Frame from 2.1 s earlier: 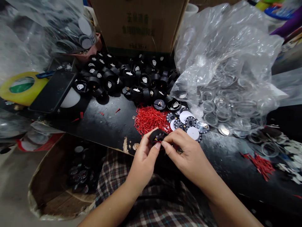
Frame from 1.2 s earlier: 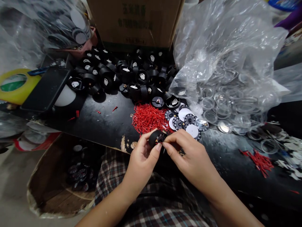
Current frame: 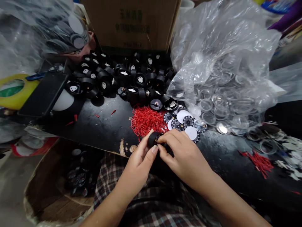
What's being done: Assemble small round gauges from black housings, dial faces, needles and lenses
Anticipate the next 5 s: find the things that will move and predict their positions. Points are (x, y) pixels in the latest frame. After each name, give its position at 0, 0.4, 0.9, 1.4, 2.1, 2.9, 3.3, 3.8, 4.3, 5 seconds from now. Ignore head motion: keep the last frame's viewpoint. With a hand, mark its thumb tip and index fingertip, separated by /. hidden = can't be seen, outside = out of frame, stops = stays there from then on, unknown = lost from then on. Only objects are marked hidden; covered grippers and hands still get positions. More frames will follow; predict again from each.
black round gauge housing: (154, 141) (158, 138) (158, 139) (162, 148) hidden hidden hidden hidden hidden hidden
black round gauge housing: hidden hidden hidden hidden hidden (153, 143) (161, 149) (157, 139) (162, 141) (164, 152)
printed dial face: hidden hidden hidden hidden hidden (192, 132) (191, 133) (178, 142) (167, 143) (154, 147)
clear round lens: hidden hidden (211, 118) (162, 150) hidden hidden hidden hidden hidden hidden
left hand: (156, 146)/(155, 131) (158, 146)/(156, 133) (158, 141)/(157, 131) (164, 150)/(164, 135) (95, 164)/(91, 149) (154, 152)/(150, 129) (158, 145)/(161, 138) (147, 133)/(158, 131) (157, 142)/(160, 133) (163, 159)/(168, 145)
right hand: (162, 143)/(157, 145) (169, 137)/(168, 142) (214, 118)/(211, 114) (164, 137)/(159, 138) (153, 138)/(151, 145) (154, 139)/(153, 142) (192, 136)/(194, 128) (179, 142)/(170, 136) (171, 140)/(169, 137) (168, 153)/(172, 150)

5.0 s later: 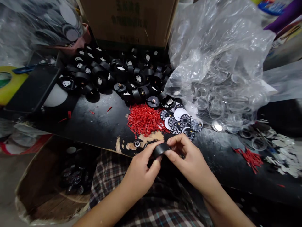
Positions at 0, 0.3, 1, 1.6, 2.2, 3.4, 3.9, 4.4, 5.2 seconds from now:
black round gauge housing: (161, 149) (145, 144) (146, 139) (152, 137) (152, 138) (153, 136) (159, 147) (86, 170) hidden
printed dial face: (152, 144) (147, 145) (146, 139) (154, 138) (154, 139) (156, 136) hidden hidden hidden
clear round lens: hidden hidden hidden hidden hidden (206, 110) (159, 150) hidden hidden
left hand: (160, 156)/(165, 143) (145, 145)/(145, 137) (145, 138)/(148, 132) (155, 143)/(154, 132) (154, 144)/(155, 133) (149, 136)/(153, 128) (162, 151)/(161, 135) (95, 168)/(94, 153) (129, 120)/(126, 107)
right hand: (166, 150)/(169, 147) (163, 131)/(163, 133) (159, 140)/(159, 141) (159, 143)/(160, 148) (158, 145)/(159, 151) (205, 110)/(201, 107) (161, 131)/(160, 142) (152, 134)/(150, 141) (149, 135)/(146, 134)

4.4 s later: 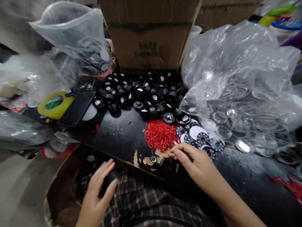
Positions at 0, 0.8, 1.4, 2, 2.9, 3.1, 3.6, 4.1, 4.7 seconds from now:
black round gauge housing: hidden (146, 127) (173, 162) (173, 161) (171, 172) (154, 163) (155, 157) (157, 154) (165, 158)
printed dial face: hidden (209, 154) (212, 152) (190, 158) (173, 175) (156, 165) (155, 158) (157, 156) (167, 160)
red gauge needle: hidden hidden hidden hidden hidden hidden (167, 155) (166, 161) (168, 162)
left hand: (117, 177)/(116, 162) (149, 134)/(146, 123) (171, 161)/(171, 151) (161, 153)/(172, 149) (172, 175)/(173, 162) (156, 165)/(157, 156) (156, 158)/(158, 153) (157, 156)/(154, 143) (168, 164)/(167, 153)
right hand: (171, 150)/(168, 157) (168, 151)/(164, 149) (210, 154)/(212, 146) (188, 157)/(181, 152) (181, 170)/(175, 166) (177, 161)/(173, 162) (169, 158)/(167, 159) (171, 162)/(171, 166) (173, 162)/(174, 169)

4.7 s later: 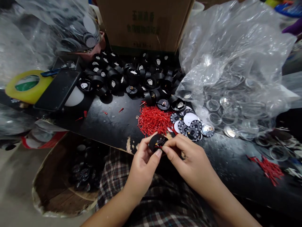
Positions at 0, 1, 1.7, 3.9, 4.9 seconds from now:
black round gauge housing: (158, 143) (161, 144) (164, 139) hidden hidden
printed dial face: (160, 144) (166, 143) (169, 138) hidden hidden
red gauge needle: (160, 147) hidden (164, 139) hidden hidden
left hand: (161, 149)/(160, 139) (158, 144)/(159, 139) (157, 136)/(166, 132) (84, 162)/(82, 155) (115, 55)/(111, 51)
right hand: (166, 147)/(166, 154) (167, 144)/(165, 149) (190, 133)/(188, 119) unknown

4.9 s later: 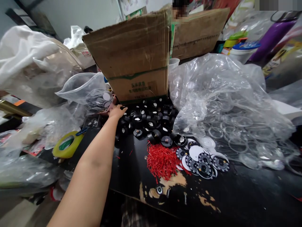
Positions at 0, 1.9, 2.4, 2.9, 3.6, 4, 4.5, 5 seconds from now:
black round gauge housing: hidden hidden hidden hidden (146, 177) (165, 198) (178, 194) (176, 187)
printed dial face: hidden hidden hidden hidden hidden (207, 166) (194, 178) (179, 188)
clear plastic bag of lenses: (224, 110) hidden (214, 107) (224, 110) (220, 111) stops
left hand: (126, 108)/(123, 106) (143, 111)/(140, 107) unknown

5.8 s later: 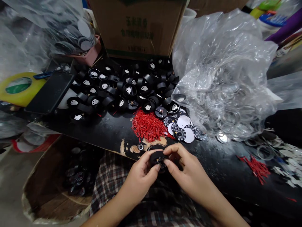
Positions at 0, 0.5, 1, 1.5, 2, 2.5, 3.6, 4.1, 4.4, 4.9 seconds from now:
black round gauge housing: (159, 160) (142, 148) (139, 142) (153, 144) (153, 146) (154, 144) (163, 148) (121, 171) hidden hidden
black round gauge housing: (78, 117) (78, 117) (78, 117) (78, 117) (78, 117) (78, 117) (78, 117) (78, 117) (78, 117) (88, 135)
printed dial face: (160, 163) (142, 148) (139, 142) (155, 145) hidden hidden hidden hidden hidden hidden
red gauge needle: hidden (158, 139) (156, 143) (155, 148) (155, 149) hidden hidden hidden hidden hidden
left hand: (159, 164)/(163, 152) (143, 146)/(145, 139) (140, 142)/(140, 132) (155, 149)/(156, 139) (154, 150)/(156, 140) (151, 147)/(150, 139) (165, 149)/(166, 137) (121, 169)/(123, 156) (80, 137)/(65, 125) (102, 141)/(88, 121)
right hand: (166, 160)/(164, 155) (159, 140)/(161, 143) (161, 145)/(162, 149) (159, 148)/(160, 154) (160, 151)/(163, 160) (163, 145)/(161, 149) (169, 142)/(163, 140) (155, 146)/(150, 149) (137, 161)/(136, 166) (137, 157)/(134, 157)

